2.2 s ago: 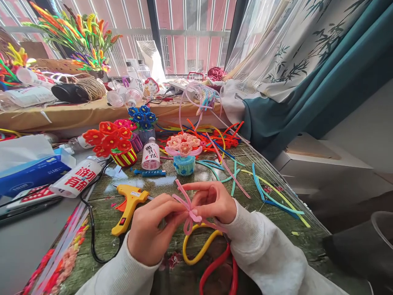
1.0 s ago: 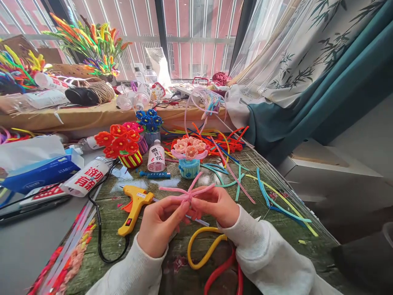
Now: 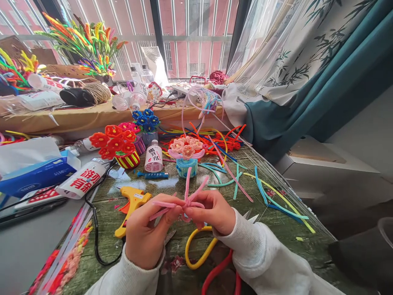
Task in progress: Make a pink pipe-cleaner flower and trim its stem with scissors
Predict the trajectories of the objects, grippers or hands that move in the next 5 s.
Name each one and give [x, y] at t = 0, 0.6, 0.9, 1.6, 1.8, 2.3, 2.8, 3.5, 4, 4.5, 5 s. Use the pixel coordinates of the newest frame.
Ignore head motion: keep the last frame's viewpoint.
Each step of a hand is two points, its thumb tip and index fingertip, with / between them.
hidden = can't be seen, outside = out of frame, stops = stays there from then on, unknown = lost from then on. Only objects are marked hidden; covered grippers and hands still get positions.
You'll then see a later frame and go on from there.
pink pipe-cleaner flower: [186, 205] [185, 210] [185, 209] [186, 207] [187, 207] [185, 222] [186, 205] [184, 210] [184, 206] [185, 207] [188, 200]
left hand: [180, 206]/[185, 208] [177, 208]/[180, 212] [176, 207]/[181, 211] [185, 209]/[185, 209] [181, 206]/[178, 202] [179, 204]/[180, 208] [180, 211]/[186, 205] [179, 224]/[182, 231] [182, 210]/[179, 220] [181, 210]/[179, 221] [186, 207]/[183, 208]
right hand: [184, 213]/[181, 213] [187, 221]/[182, 229] [191, 227]/[183, 232] [187, 212]/[182, 205] [189, 211]/[185, 207] [187, 235]/[186, 223] [186, 212]/[186, 206] [186, 217]/[183, 211] [188, 208]/[184, 205] [186, 217]/[186, 207] [187, 206]/[192, 192]

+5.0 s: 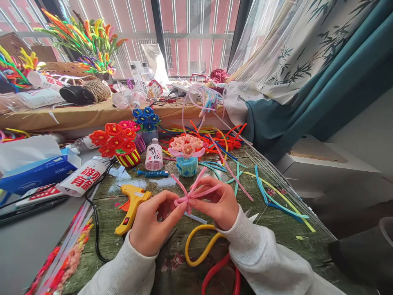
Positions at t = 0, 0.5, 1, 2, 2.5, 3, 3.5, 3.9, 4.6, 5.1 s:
pink pipe-cleaner flower: [187, 198] [184, 202] [186, 206] [196, 219] [191, 202] [191, 208] [200, 217] [193, 204] [192, 203] [195, 207]
left hand: [186, 205]/[183, 206] [188, 207]/[187, 206] [190, 210]/[189, 213] [183, 243]/[198, 230] [187, 207]/[187, 210] [187, 212]/[191, 212] [187, 238]/[206, 227] [191, 211]/[191, 215] [188, 211]/[190, 215] [196, 218]/[193, 220]
right hand: [187, 204]/[192, 191] [182, 211]/[187, 194] [184, 213]/[183, 191] [198, 225]/[185, 199] [191, 207]/[192, 185] [190, 216]/[190, 184] [204, 222]/[186, 196] [191, 212]/[190, 182] [192, 210]/[194, 181] [195, 213]/[193, 183]

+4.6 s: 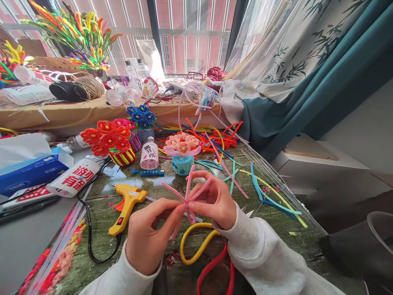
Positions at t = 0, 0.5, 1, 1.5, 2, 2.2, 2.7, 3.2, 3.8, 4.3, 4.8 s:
pink pipe-cleaner flower: [187, 202] [189, 206] [180, 197] [181, 201] [177, 196] [178, 196] [174, 202] [178, 209] [179, 202] [183, 207] [181, 212]
left hand: [183, 211]/[184, 215] [190, 217]/[188, 219] [183, 208]/[182, 207] [183, 211]/[184, 211] [180, 207]/[179, 209] [181, 204]/[181, 209] [180, 203]/[179, 203] [178, 210]/[180, 210] [179, 205]/[174, 199] [181, 220]/[185, 215] [185, 242]/[188, 244]
right hand: [186, 209]/[188, 180] [188, 212]/[187, 182] [180, 211]/[181, 207] [181, 217]/[182, 216] [184, 203]/[185, 205] [184, 201]/[186, 205] [180, 208]/[181, 214] [184, 207]/[190, 224] [181, 203]/[183, 209] [184, 207]/[182, 206] [180, 216]/[177, 215]

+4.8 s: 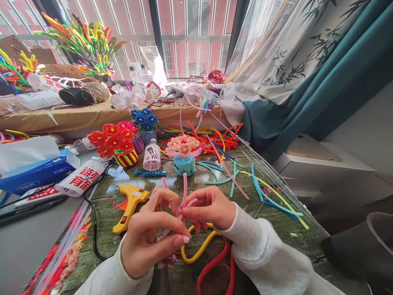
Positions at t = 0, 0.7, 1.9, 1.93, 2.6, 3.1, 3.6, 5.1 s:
pink pipe-cleaner flower: [182, 210] [180, 187] [180, 196] [180, 196] [178, 196] [179, 196] [179, 198] [187, 215]
left hand: [185, 237]/[188, 240] [182, 207]/[184, 212] [180, 204]/[182, 209] [180, 204]/[181, 210] [175, 202]/[176, 209] [176, 201]/[176, 207] [176, 203]/[177, 203] [173, 237]/[190, 221]
right hand: [181, 214]/[179, 213] [186, 194]/[184, 186] [179, 200]/[181, 198] [179, 200]/[181, 198] [177, 201]/[180, 200] [178, 202]/[185, 197] [177, 204]/[179, 186] [185, 218]/[176, 191]

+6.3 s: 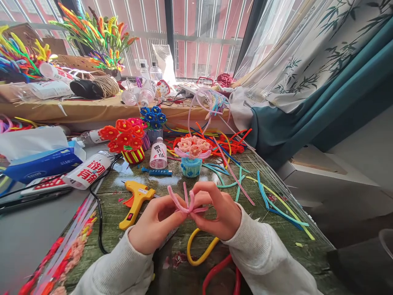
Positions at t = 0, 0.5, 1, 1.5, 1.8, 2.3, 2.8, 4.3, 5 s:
pink pipe-cleaner flower: [190, 211] [197, 213] [200, 218] [205, 208] [202, 216] [203, 203] [191, 193] [187, 206] [197, 192]
left hand: [195, 212]/[192, 217] [192, 219]/[199, 225] [178, 243]/[208, 234] [192, 215]/[193, 209] [189, 235]/[196, 229] [183, 206]/[189, 205] [192, 206]/[191, 215] [189, 208]/[187, 210] [191, 208]/[191, 198]
right hand: [191, 215]/[191, 198] [196, 218]/[198, 186] unknown

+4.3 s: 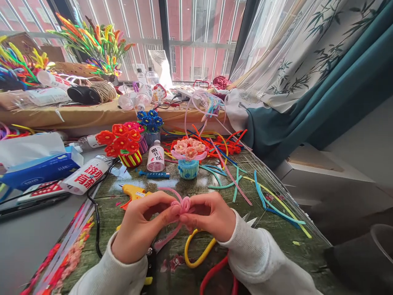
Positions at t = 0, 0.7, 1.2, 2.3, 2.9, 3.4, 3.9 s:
pink pipe-cleaner flower: [183, 207] [193, 194] [189, 199] [188, 204] [186, 211] [186, 212] [194, 188]
left hand: [184, 210]/[183, 211] [186, 210]/[187, 200] [192, 208]/[187, 202] [189, 210]/[191, 207] [182, 208]/[183, 210] [182, 207]/[183, 205] [177, 202]/[177, 194]
right hand: [179, 224]/[179, 220] [194, 190]/[188, 196] [183, 214]/[180, 192] [186, 215]/[177, 202] [183, 218]/[185, 223] [187, 217]/[185, 224] [196, 188]/[190, 189]

